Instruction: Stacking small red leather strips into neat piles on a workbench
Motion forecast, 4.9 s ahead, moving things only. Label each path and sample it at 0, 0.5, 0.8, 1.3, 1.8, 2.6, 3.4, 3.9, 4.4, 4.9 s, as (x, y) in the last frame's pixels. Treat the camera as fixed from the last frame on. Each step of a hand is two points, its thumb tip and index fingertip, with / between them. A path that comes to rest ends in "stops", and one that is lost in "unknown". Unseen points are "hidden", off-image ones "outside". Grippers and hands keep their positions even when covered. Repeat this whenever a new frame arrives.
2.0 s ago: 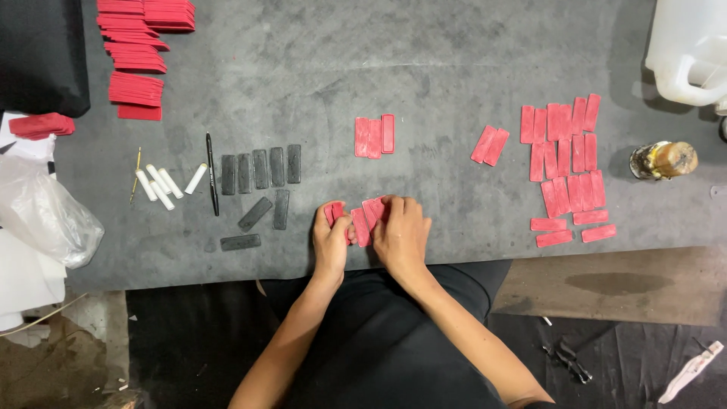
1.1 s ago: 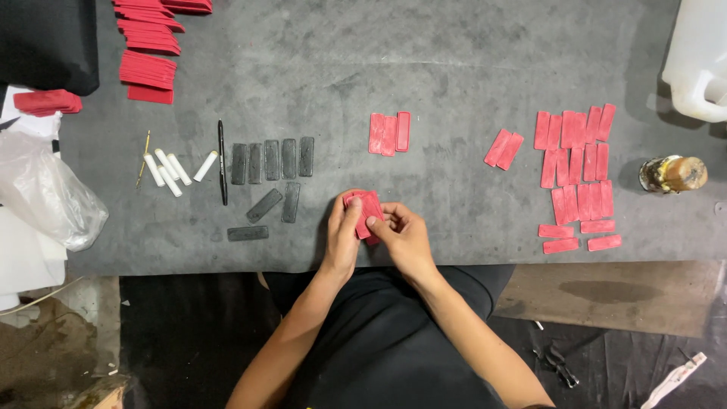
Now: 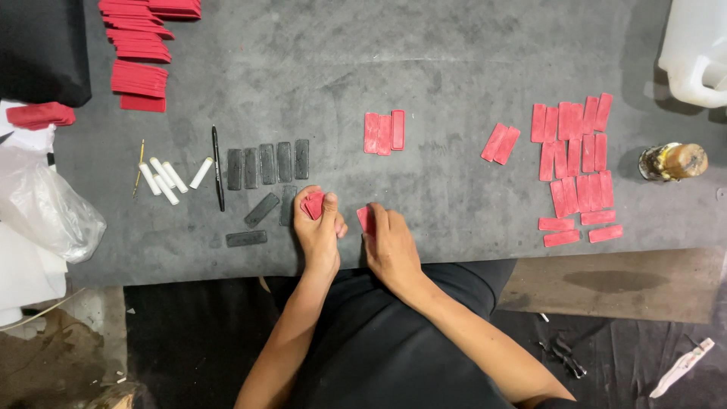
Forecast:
stack of red leather strips: (314, 204) (359, 209) (368, 208) (371, 209) (366, 210) (374, 202) (354, 205) (348, 209) stops
pair of red leather strips: (500, 143) (500, 143) (500, 143) (501, 141) (497, 138) (388, 193) hidden hidden hidden hidden
small group of red leather strips: (384, 132) (384, 132) (384, 132) (384, 132) (384, 132) (384, 132) (384, 132) (376, 132) (373, 126) (364, 122)
left hand: (331, 194)/(318, 188) (346, 196)/(357, 188) (367, 196)/(378, 191) (375, 198)/(377, 192) (378, 202)/(375, 193) (393, 199)/(395, 187) (365, 200)/(364, 190) (364, 210)/(358, 192) (361, 209)/(357, 192) (358, 209)/(354, 192)
right hand: (369, 237)/(373, 206) (365, 214)/(368, 215) (398, 203)/(406, 199) (483, 152)/(516, 139) (492, 151)/(502, 141) (390, 209)/(395, 205) (393, 195)/(396, 196) (388, 140)/(393, 125) (360, 141)/(390, 117) (361, 136)/(372, 121)

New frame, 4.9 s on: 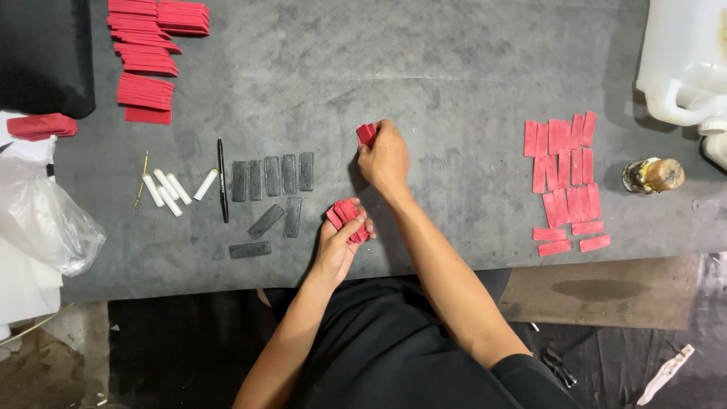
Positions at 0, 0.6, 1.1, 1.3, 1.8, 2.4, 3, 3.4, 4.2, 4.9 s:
stack of red leather strips: (348, 219) (361, 215) (358, 215) (367, 210) (372, 214) (376, 221) (372, 218) (375, 221) (421, 185) (405, 186)
small group of red leather strips: (367, 134) (379, 212) (384, 206) (383, 207) hidden hidden hidden hidden hidden hidden
left hand: (363, 218)/(358, 202) (366, 208)/(363, 196) (370, 205)/(370, 196) (377, 205)/(375, 192) (376, 202)/(384, 194) (384, 208)/(387, 203) (373, 209)/(378, 199) (393, 218)/(385, 195) (375, 211)/(365, 177) (397, 204)/(403, 154)
right hand: (363, 148)/(375, 133) (367, 224)/(369, 205) (388, 208)/(378, 198) (385, 212)/(376, 194) (374, 235)/(379, 192) (389, 257)/(398, 209) (387, 239)/(390, 232) (399, 225)/(403, 210) (425, 199)/(434, 178) (404, 200)/(416, 162)

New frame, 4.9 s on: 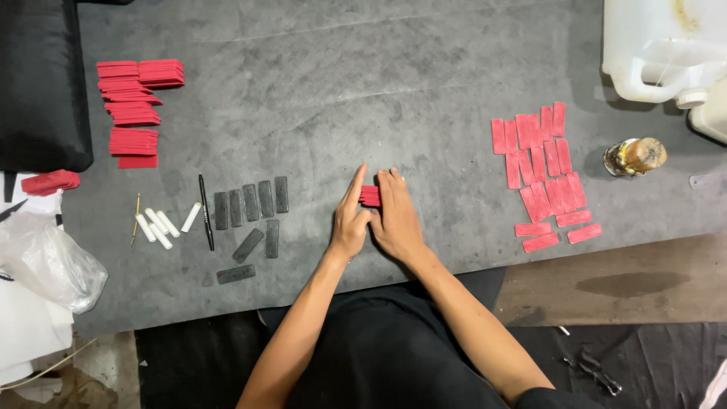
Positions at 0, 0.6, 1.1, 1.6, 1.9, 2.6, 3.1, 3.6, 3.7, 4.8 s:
left hand: (366, 215)/(365, 167) (370, 201)/(367, 168) (336, 195)/(348, 160) (321, 200)/(331, 165) (340, 200)/(342, 173) (351, 207)/(353, 178) (368, 205)/(369, 180) (367, 205)/(371, 182) (367, 205)/(370, 183) (363, 214)/(365, 177)
right hand: (374, 210)/(378, 173) (368, 205)/(374, 173) (366, 207)/(366, 173) (369, 191)/(366, 172) (360, 202)/(367, 169) (362, 201)/(366, 175) (383, 199)/(383, 172) (398, 199)/(398, 188) (399, 208)/(394, 199) (371, 211)/(372, 180)

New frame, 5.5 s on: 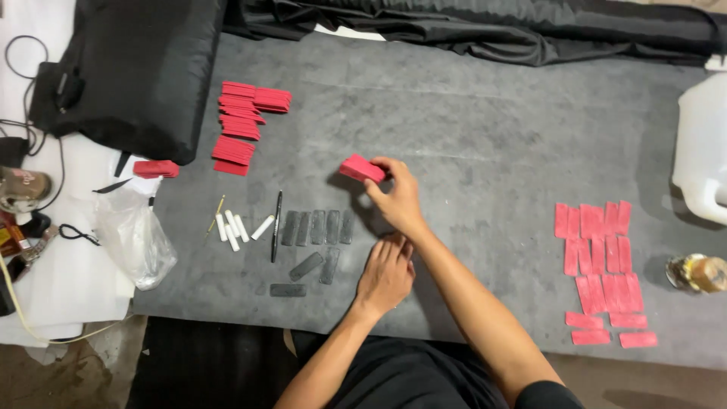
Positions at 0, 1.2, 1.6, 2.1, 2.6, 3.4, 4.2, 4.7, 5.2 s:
stack of red leather strips: (362, 169) (274, 117) stops
bunch of red leather strips: (594, 237) (594, 237) (594, 237) (594, 237) (594, 228) (442, 243) (425, 242) stops
left hand: (412, 261)/(412, 243) (421, 270)/(424, 258) (419, 268)/(411, 248) (406, 255)/(412, 242) (425, 262)/(427, 248) (416, 257)/(417, 239) (405, 250)/(409, 240) stops
right hand: (366, 182)/(373, 160) (283, 126)/(269, 102) (337, 146)/(332, 129) (474, 266)/(475, 249) (596, 198)/(638, 206) (475, 245)/(498, 233) (458, 227)/(473, 219) (459, 227)/(467, 218) (463, 229)/(462, 226)

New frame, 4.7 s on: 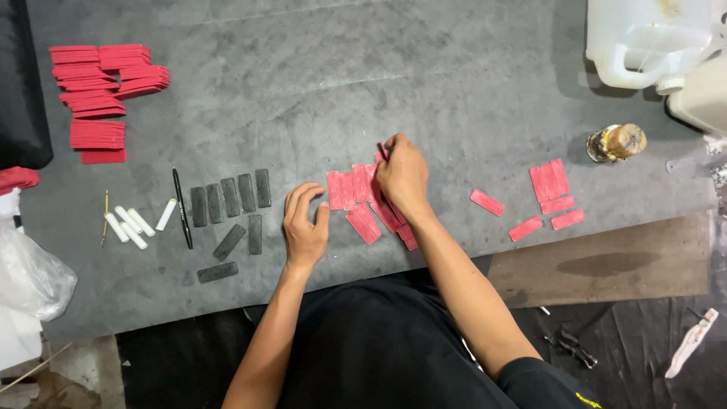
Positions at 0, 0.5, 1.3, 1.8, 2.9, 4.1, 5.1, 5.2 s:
bunch of red leather strips: (353, 186) (353, 186) (353, 186) (353, 186) (348, 180) (356, 196) (351, 215) (351, 218)
left hand: (322, 202)/(323, 191) (320, 203)/(321, 194) (312, 212)/(315, 194) (329, 215)/(335, 206) (343, 197)/(329, 183) (336, 189)/(353, 201) (328, 195)/(356, 214) (320, 193)/(362, 211)
right hand: (383, 161)/(389, 150) (387, 163)/(385, 160) (380, 180)/(390, 160) (396, 155)/(395, 148) (355, 188)/(364, 170) (341, 210)/(354, 203) (344, 214)/(349, 202) (349, 212)/(354, 204)

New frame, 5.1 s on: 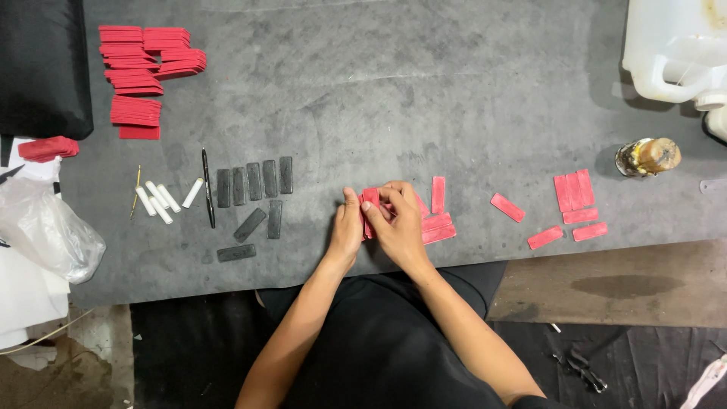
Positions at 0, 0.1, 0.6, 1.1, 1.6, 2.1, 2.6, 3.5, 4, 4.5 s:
bunch of red leather strips: (370, 208) (371, 211) (361, 216) (362, 223) (365, 231) (349, 221) (347, 223) (345, 226) (362, 206) (327, 208)
few red leather strips: hidden hidden (416, 201) (416, 201) (416, 201) (417, 197) (411, 199) (401, 189) (366, 199) hidden
left hand: (350, 186)/(376, 208) (343, 184)/(382, 204) (330, 185)/(374, 193) (332, 185)/(379, 200) (361, 191)/(384, 209) (347, 190)/(355, 205) (350, 196)/(352, 204) (347, 197)/(350, 203) (339, 185)/(363, 189) (328, 186)/(331, 187)
right hand: (365, 206)/(370, 195) (369, 205)/(375, 197) (355, 218)/(366, 201) (356, 262)/(362, 190) (359, 259)/(360, 204) (430, 206)/(435, 197) (415, 215)/(425, 197) (403, 205)/(417, 188) (361, 217)/(366, 205) (405, 229)/(409, 198)

